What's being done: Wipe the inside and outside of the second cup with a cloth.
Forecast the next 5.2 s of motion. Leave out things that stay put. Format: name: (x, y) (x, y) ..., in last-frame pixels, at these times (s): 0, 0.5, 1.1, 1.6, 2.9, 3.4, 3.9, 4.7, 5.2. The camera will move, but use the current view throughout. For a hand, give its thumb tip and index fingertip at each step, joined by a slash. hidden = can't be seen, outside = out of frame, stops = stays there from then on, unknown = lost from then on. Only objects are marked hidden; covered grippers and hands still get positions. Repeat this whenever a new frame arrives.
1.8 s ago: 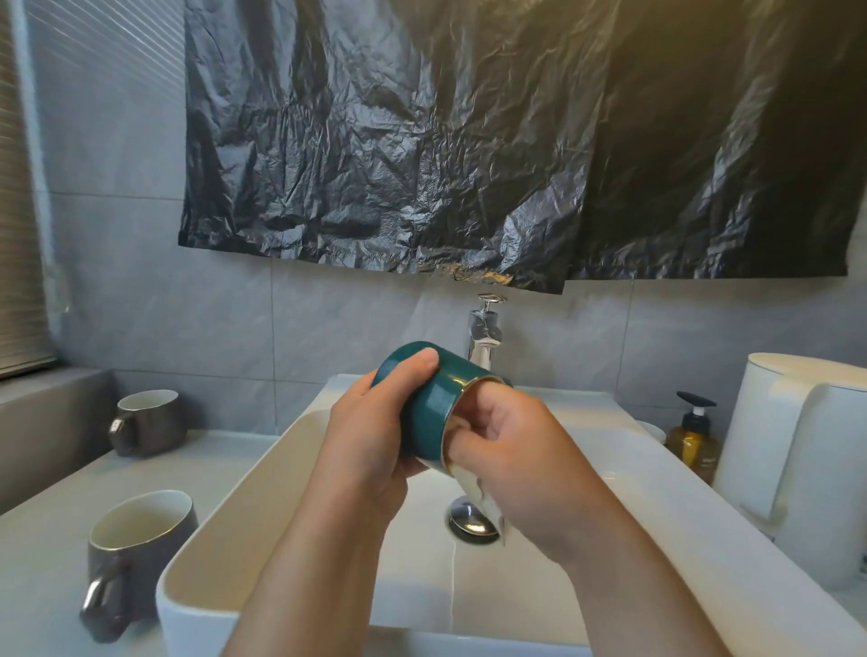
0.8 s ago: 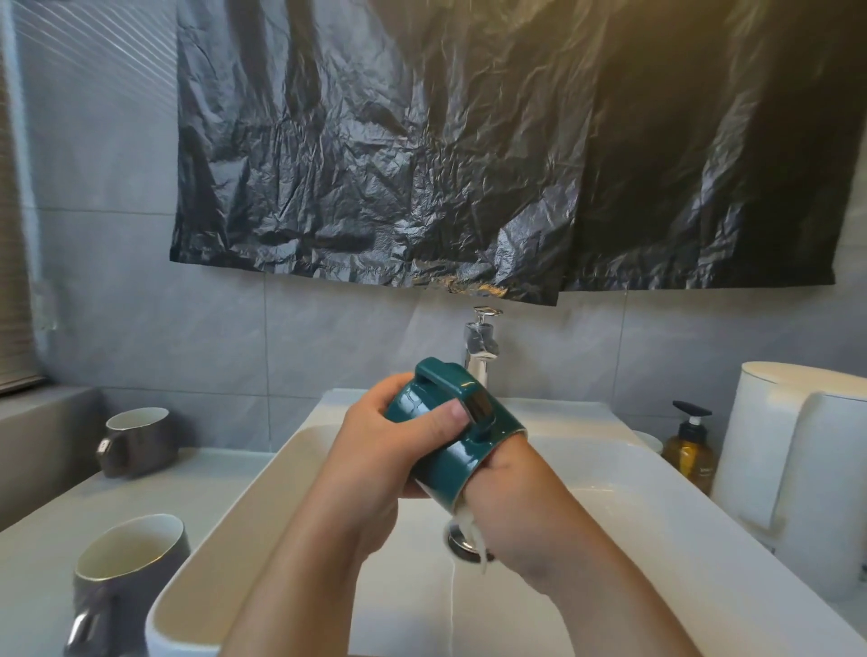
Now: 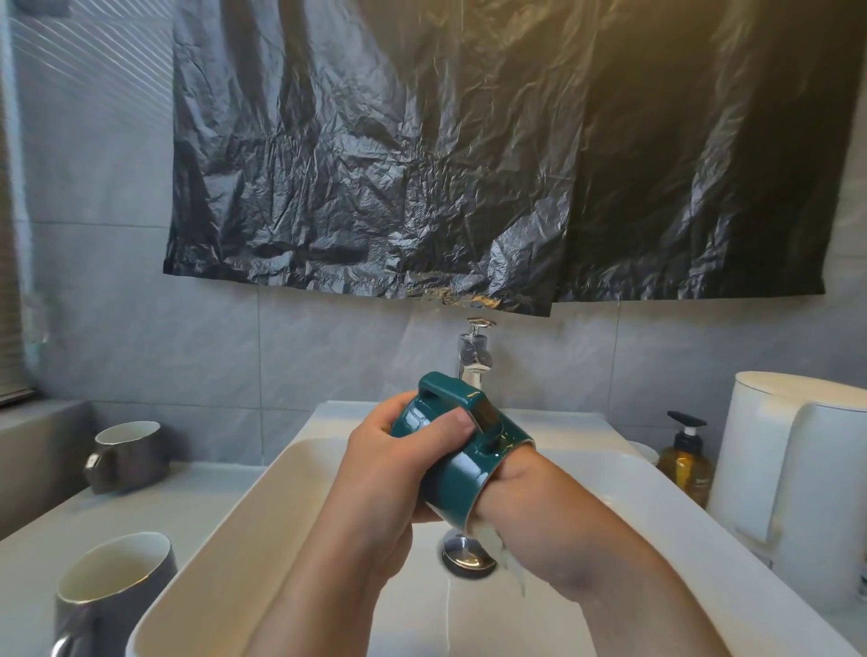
dark teal mug: (459, 452) (465, 419) (464, 414) (471, 415) (471, 412) (435, 415) (435, 423) (433, 421) (390, 401)
cream polka-dot cloth: (496, 546) (476, 518) (487, 491) (494, 524) (477, 498) (455, 498) hidden hidden (469, 468)
left hand: (471, 429)/(464, 406) (414, 433)/(456, 412) (457, 401)/(474, 405) (463, 398)/(467, 387) (446, 412)/(463, 409) (436, 384)/(459, 390) (430, 394)/(443, 392) (447, 397)/(433, 389) (380, 364)/(411, 369)
right hand: (434, 484)/(399, 446) (462, 455)/(427, 433) (464, 432)/(427, 384) (461, 453)/(422, 424) (456, 435)/(430, 407) (422, 423)/(383, 388) (431, 463)/(404, 432) (415, 465)/(386, 416) (461, 420)/(426, 399)

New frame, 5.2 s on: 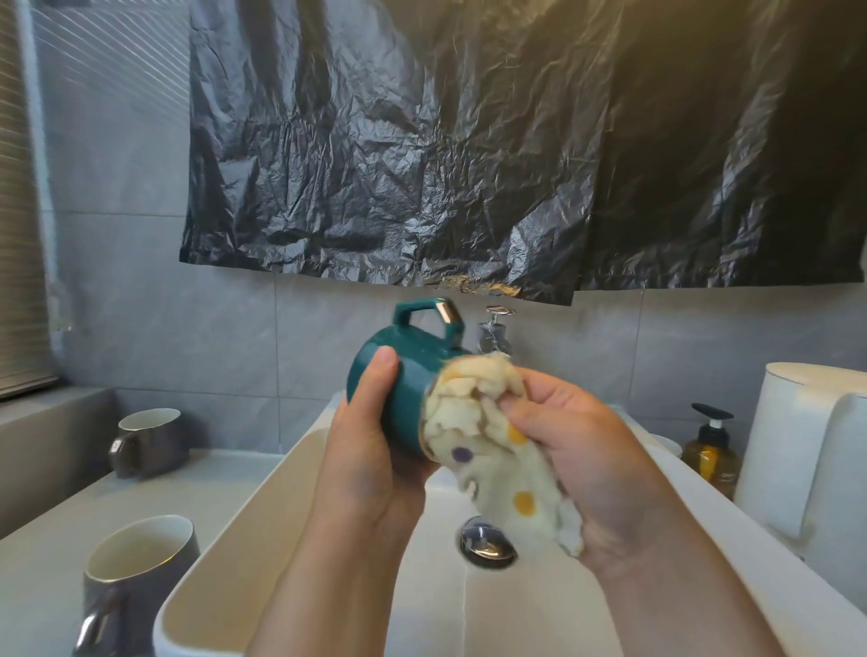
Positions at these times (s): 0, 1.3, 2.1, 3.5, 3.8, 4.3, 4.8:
dark teal mug: (410, 386) (451, 407) (470, 412) (477, 386) (526, 404) (469, 396) (486, 396)
cream polka-dot cloth: (494, 454) (543, 415) (480, 348) (510, 387) (558, 485) (531, 430) (536, 454)
left hand: (402, 347)/(431, 355) (396, 359)/(420, 384) (444, 356)/(498, 365) (455, 362)/(506, 364) (487, 365)/(537, 390) (373, 367)/(419, 378) (492, 382)/(471, 361)
right hand: (486, 404)/(450, 382) (541, 361)/(529, 365) (481, 394)/(468, 338) (487, 390)/(514, 316) (597, 346)/(558, 349) (528, 361)/(495, 392) (531, 362)/(494, 375)

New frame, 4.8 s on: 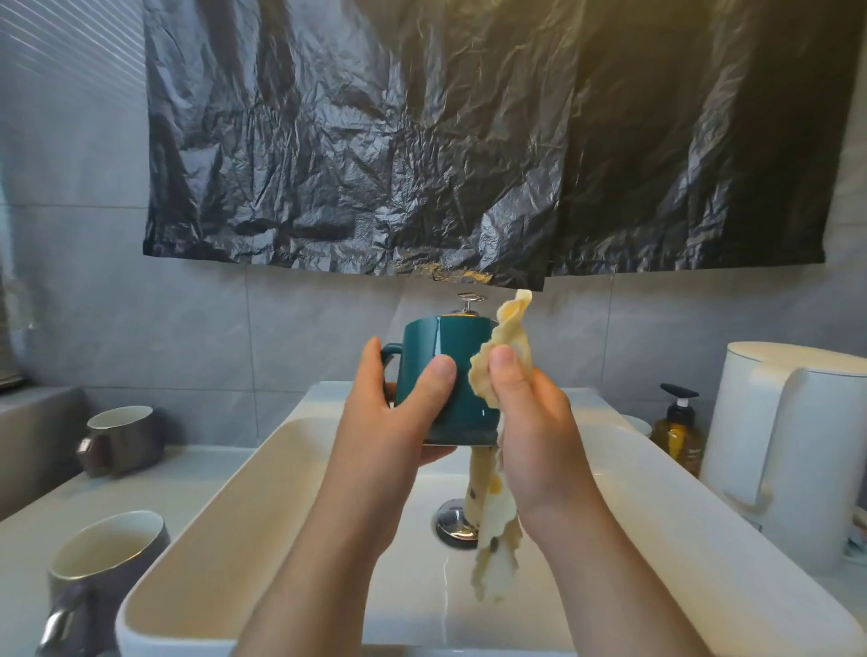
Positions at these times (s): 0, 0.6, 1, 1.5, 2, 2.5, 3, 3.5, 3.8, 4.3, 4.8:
dark teal mug: (448, 379) (438, 383) (427, 387) (423, 422) (432, 407) (447, 424) (453, 410) (438, 408) (450, 419) (428, 423) (419, 426)
cream polka-dot cloth: (497, 433) (479, 397) (483, 401) (462, 405) (476, 402) (484, 388) (514, 376) (494, 380) (504, 375) (528, 408) (479, 417)
left hand: (452, 365)/(436, 346) (399, 343)/(446, 354) (458, 358)/(466, 403) (439, 356)/(458, 370) (390, 339)/(454, 363) (460, 374)/(454, 374) (468, 399)/(455, 358) (412, 370)/(450, 357) (452, 375)/(449, 369) (421, 380)/(422, 367) (421, 382)/(416, 371)
right hand: (490, 344)/(457, 358) (469, 370)/(455, 320) (525, 353)/(461, 319) (478, 353)/(450, 341) (489, 352)/(454, 339) (485, 351)/(465, 341) (532, 338)/(495, 336) (490, 338)/(485, 328) (509, 359)/(492, 388) (545, 338)/(512, 348) (480, 362)/(464, 361)

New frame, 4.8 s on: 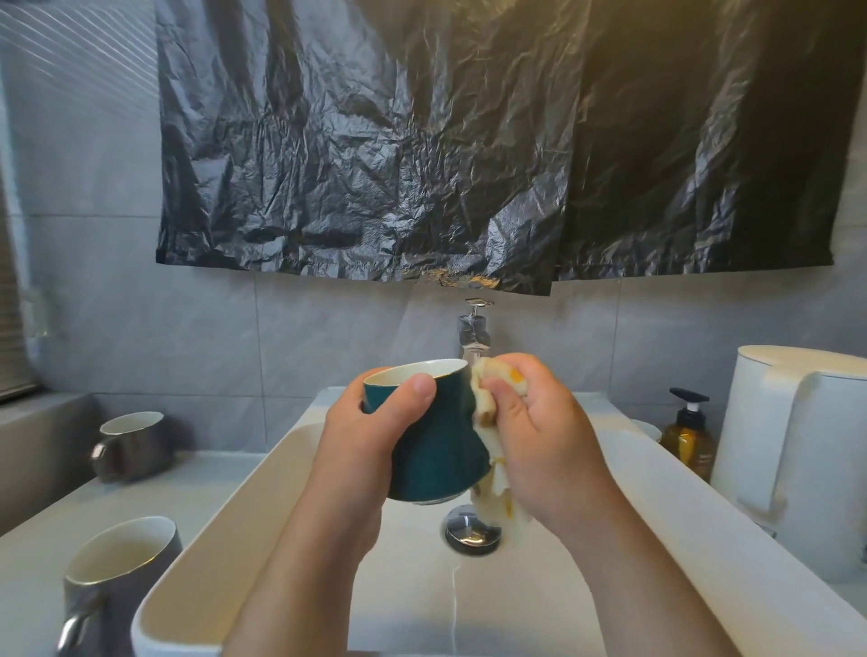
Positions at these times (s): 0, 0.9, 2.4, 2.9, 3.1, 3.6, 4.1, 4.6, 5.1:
dark teal mug: (429, 432) (422, 428) (425, 424) (453, 466) (443, 445) (450, 427) (407, 408) (411, 410) (401, 412)
cream polka-dot cloth: (489, 423) (478, 439) (495, 429) (509, 416) (506, 416) (508, 404) (451, 476) (441, 463) (439, 487)
left hand: (431, 389)/(425, 377) (443, 407)/(419, 382) (445, 403)/(420, 371) (464, 413)/(445, 406) (447, 377)/(460, 402) (439, 393)/(467, 398) (414, 375)/(436, 370) (413, 387)/(462, 392) (394, 380)/(442, 380)
right hand: (489, 368)/(473, 367) (483, 392)/(466, 363) (487, 401)/(477, 360) (517, 354)/(509, 395) (516, 348)/(491, 361) (505, 351)/(467, 363) (454, 387)/(448, 339) (446, 399)/(442, 347) (455, 402)/(444, 346)

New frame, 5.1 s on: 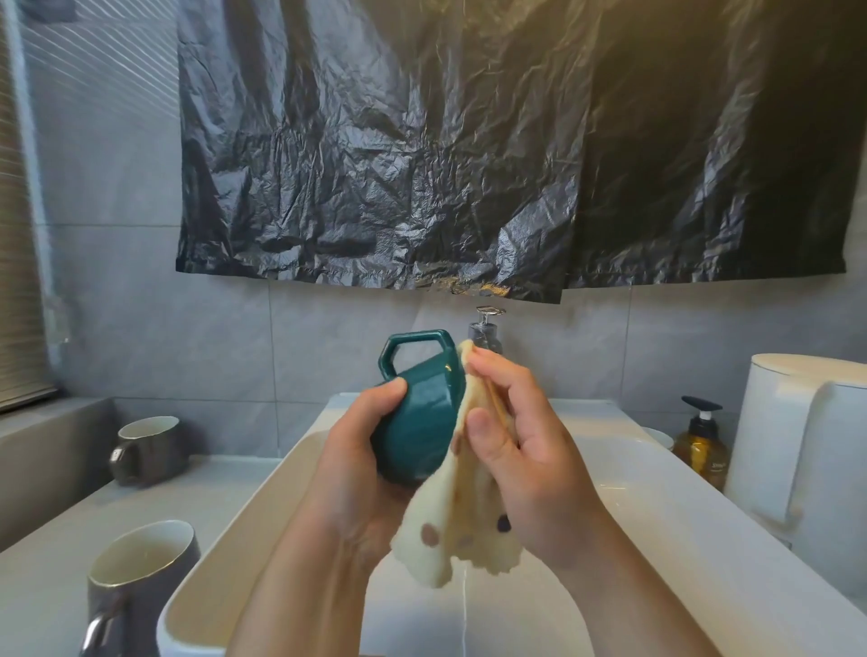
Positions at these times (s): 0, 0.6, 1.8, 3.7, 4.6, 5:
dark teal mug: (419, 420) (413, 417) (442, 426) (490, 416) (480, 418) (475, 406)
cream polka-dot cloth: (458, 494) (468, 505) (479, 504) (541, 497) hidden hidden
left hand: (412, 389)/(458, 389) (392, 384)/(440, 383) (417, 364)/(443, 382) (464, 373)/(460, 412) (451, 380)/(467, 400) (450, 377)/(459, 413)
right hand: (474, 412)/(462, 356) (469, 410)/(464, 354) (471, 396)/(468, 355) (713, 601)/(645, 538) unknown

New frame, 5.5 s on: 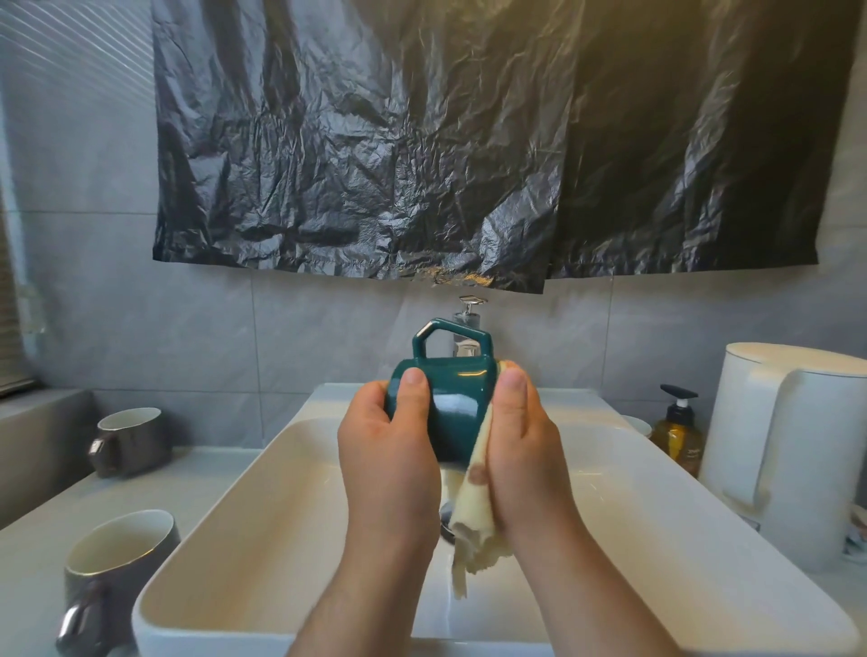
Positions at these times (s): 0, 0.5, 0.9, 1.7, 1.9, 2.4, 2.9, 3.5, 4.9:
dark teal mug: (447, 406) (457, 435) (428, 445) (426, 431) (428, 434) (336, 394) (245, 335) (239, 349) (87, 347)
cream polka-dot cloth: hidden (505, 489) (469, 499) (476, 485) (491, 483) (438, 416) (355, 344) (358, 382) (275, 281)
left hand: (416, 362)/(426, 406) (452, 403)/(425, 432) (425, 389)/(413, 378) (445, 409)/(438, 391) (442, 412)/(434, 393) (349, 391)/(330, 366) (255, 333)/(243, 323) (248, 352)/(238, 337) (47, 306)/(78, 347)

